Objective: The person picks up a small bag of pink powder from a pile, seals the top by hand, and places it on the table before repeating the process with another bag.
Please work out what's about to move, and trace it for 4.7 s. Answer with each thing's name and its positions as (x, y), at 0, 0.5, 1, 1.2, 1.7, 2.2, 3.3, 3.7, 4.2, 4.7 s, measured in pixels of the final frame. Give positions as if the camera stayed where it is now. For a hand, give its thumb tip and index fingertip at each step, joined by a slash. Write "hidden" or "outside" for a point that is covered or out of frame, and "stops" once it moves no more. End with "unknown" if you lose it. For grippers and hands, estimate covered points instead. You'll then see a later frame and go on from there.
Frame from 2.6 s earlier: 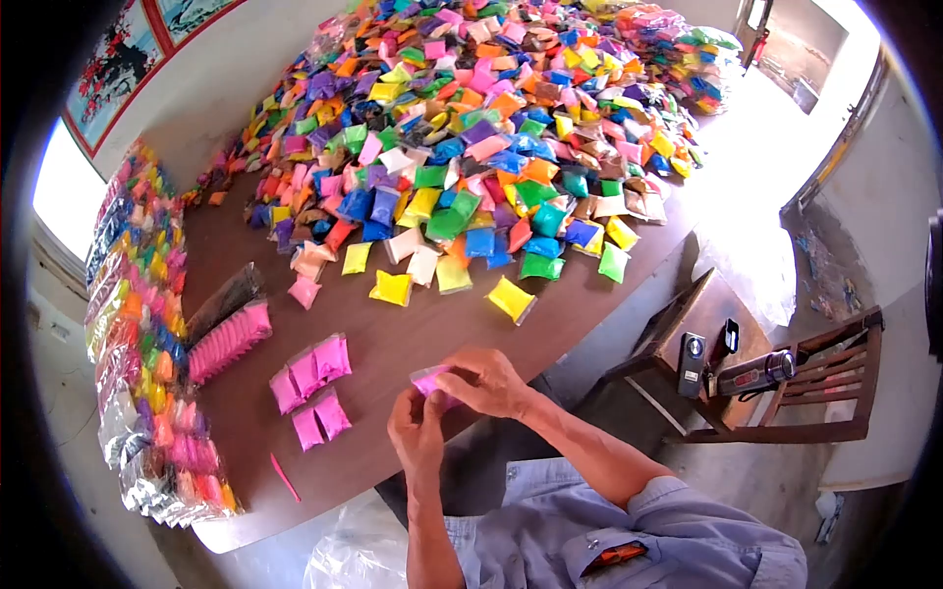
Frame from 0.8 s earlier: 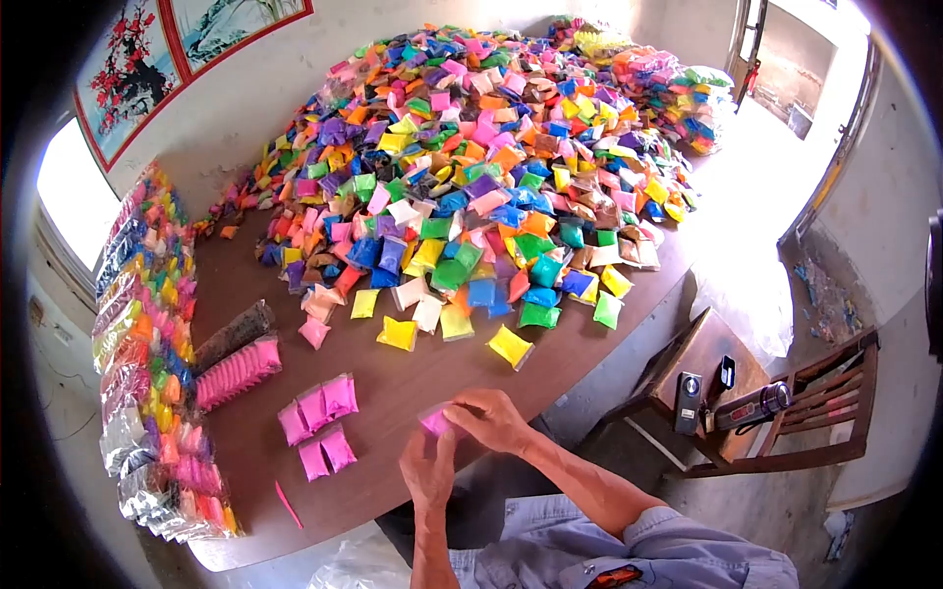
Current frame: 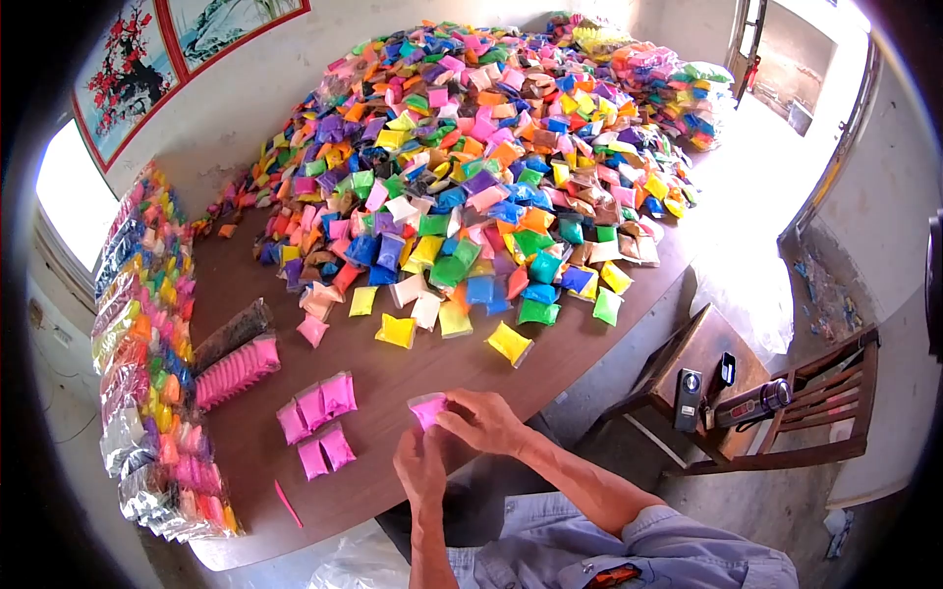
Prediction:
small pink powder bag: (427, 411) (427, 412) (434, 416) (437, 418) (437, 421) (444, 429) (432, 421) (430, 414) (429, 416) (441, 429)

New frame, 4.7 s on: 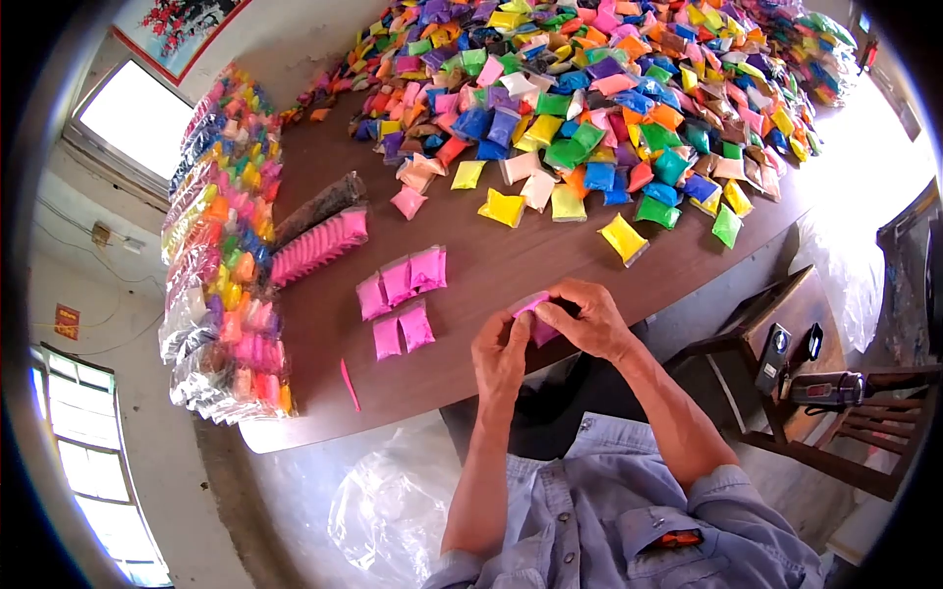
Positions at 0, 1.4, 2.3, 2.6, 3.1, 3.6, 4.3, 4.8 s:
small pink powder bag: (536, 320) (558, 304) stops
thin pink plastic tool: (349, 384) (335, 388) (554, 302) (549, 290) (541, 304) (537, 302) (550, 299) (545, 286)
left hand: (529, 312)/(532, 316) (336, 395)/(335, 396) (551, 310)/(549, 308) (541, 300)/(541, 298) (537, 307)/(534, 303) (531, 312)/(526, 311) (542, 310)/(540, 307) (538, 291)/(535, 287)
right hand: (542, 309)/(544, 302) (568, 325)/(571, 301) (571, 327)/(573, 309) (569, 326)/(575, 311) (572, 325)/(575, 314) (571, 323)/(573, 309) stops

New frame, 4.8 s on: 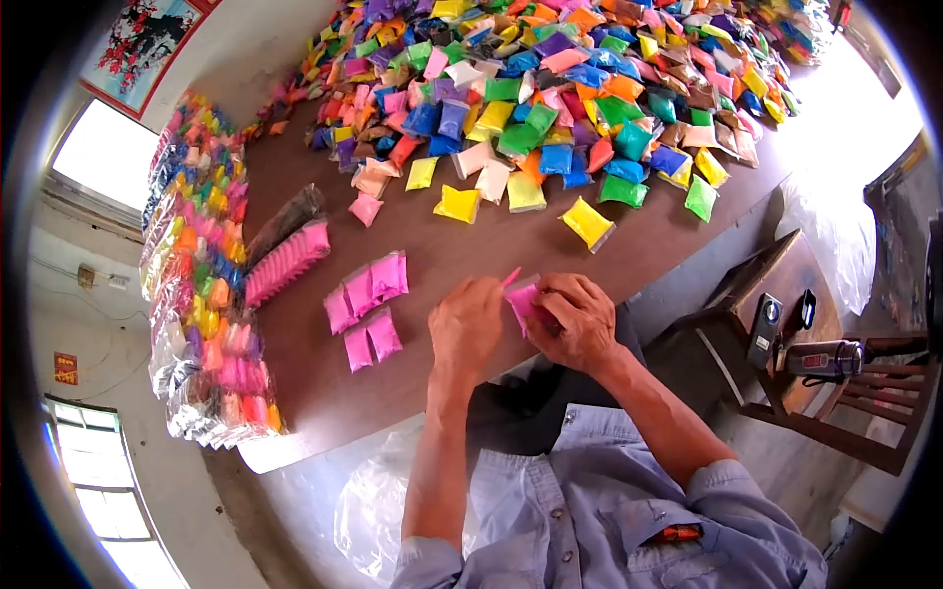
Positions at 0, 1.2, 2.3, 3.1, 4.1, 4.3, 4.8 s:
small pink powder bag: (525, 302) (523, 305) (503, 304) (494, 301) (500, 300) (498, 301) (506, 307)
thin pink plastic tool: (505, 283) (508, 319) (478, 316) (499, 316) (475, 308) (471, 299) (433, 318)
left hand: (498, 289)/(495, 285) (505, 325)/(500, 324) (476, 329)/(472, 331) (499, 328)/(495, 326) (472, 312)/(469, 310) (462, 306)/(459, 304) (429, 332)/(427, 330)
right hand: (532, 317)/(539, 301) (540, 307)/(540, 298) (530, 307)/(529, 299) (520, 327)/(518, 294) stops

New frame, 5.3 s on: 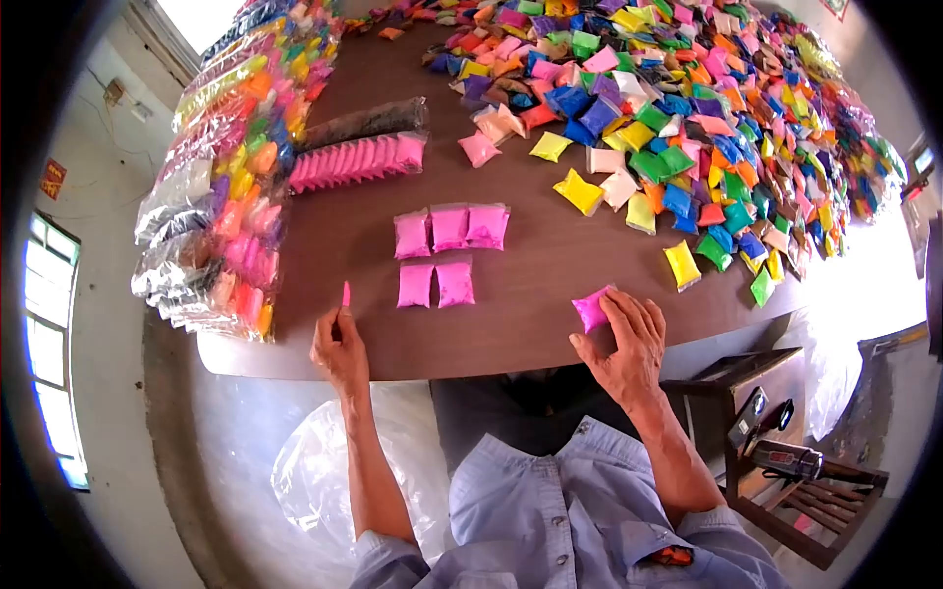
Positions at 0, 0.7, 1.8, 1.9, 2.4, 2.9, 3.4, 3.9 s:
small pink powder bag: (594, 309) (497, 280) (485, 279) stops
thin pink plastic tool: (346, 299) (344, 301) (344, 305) (347, 304) (365, 300) stops
left hand: (341, 311)/(339, 311) (340, 313)/(338, 315) (338, 313)/(335, 312) (343, 308)/(339, 307) (371, 296)/(361, 293) (369, 294)/(360, 295) (373, 292)/(366, 286) (367, 292)/(360, 284)
right hand: (585, 333)/(605, 299) (500, 301)/(492, 279) (614, 307)/(619, 285) (635, 302)/(641, 281) (683, 290)/(692, 272) (695, 277)/(704, 262) (707, 244)/(715, 225) (701, 214)/(709, 195)

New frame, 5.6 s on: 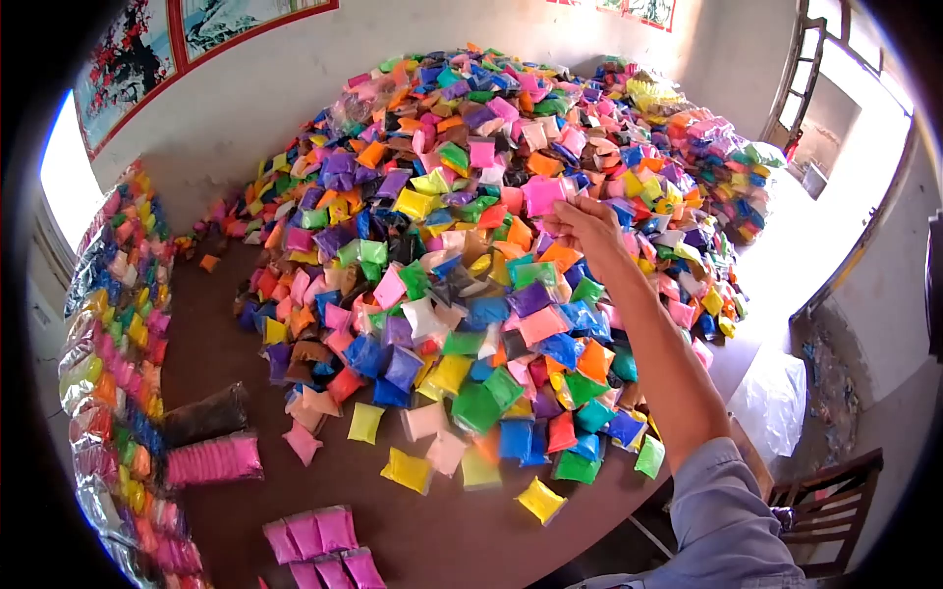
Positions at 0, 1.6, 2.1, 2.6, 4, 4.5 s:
thin pink plastic tool: (262, 583) hidden hidden hidden outside outside
small pink powder bag: (544, 194) hidden hidden hidden outside outside

